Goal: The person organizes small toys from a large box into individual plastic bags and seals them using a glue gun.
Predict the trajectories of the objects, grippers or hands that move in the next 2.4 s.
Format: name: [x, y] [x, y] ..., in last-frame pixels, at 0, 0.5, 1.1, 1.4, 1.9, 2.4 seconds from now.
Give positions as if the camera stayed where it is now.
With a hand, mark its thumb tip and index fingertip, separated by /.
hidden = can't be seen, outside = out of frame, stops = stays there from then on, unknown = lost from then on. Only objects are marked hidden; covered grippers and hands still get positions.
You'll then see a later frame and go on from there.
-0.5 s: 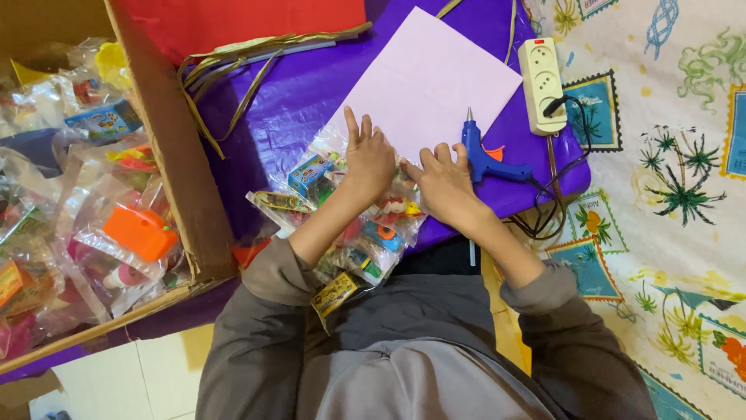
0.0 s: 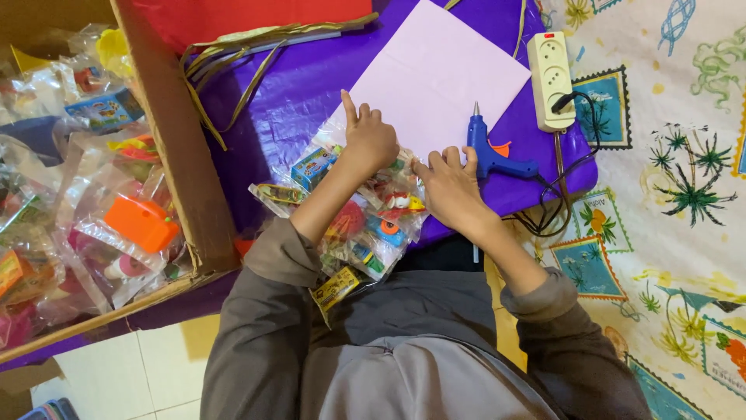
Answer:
left hand: [390, 144]/[378, 136] [388, 148]/[378, 141] [386, 151]/[377, 143] [370, 145]/[371, 144] [368, 139]/[364, 135] [330, 182]/[315, 158]
right hand: [433, 182]/[417, 169] [435, 183]/[429, 172] [431, 178]/[433, 176] [422, 168]/[433, 184] [378, 215]/[381, 174] [404, 168]/[393, 147]

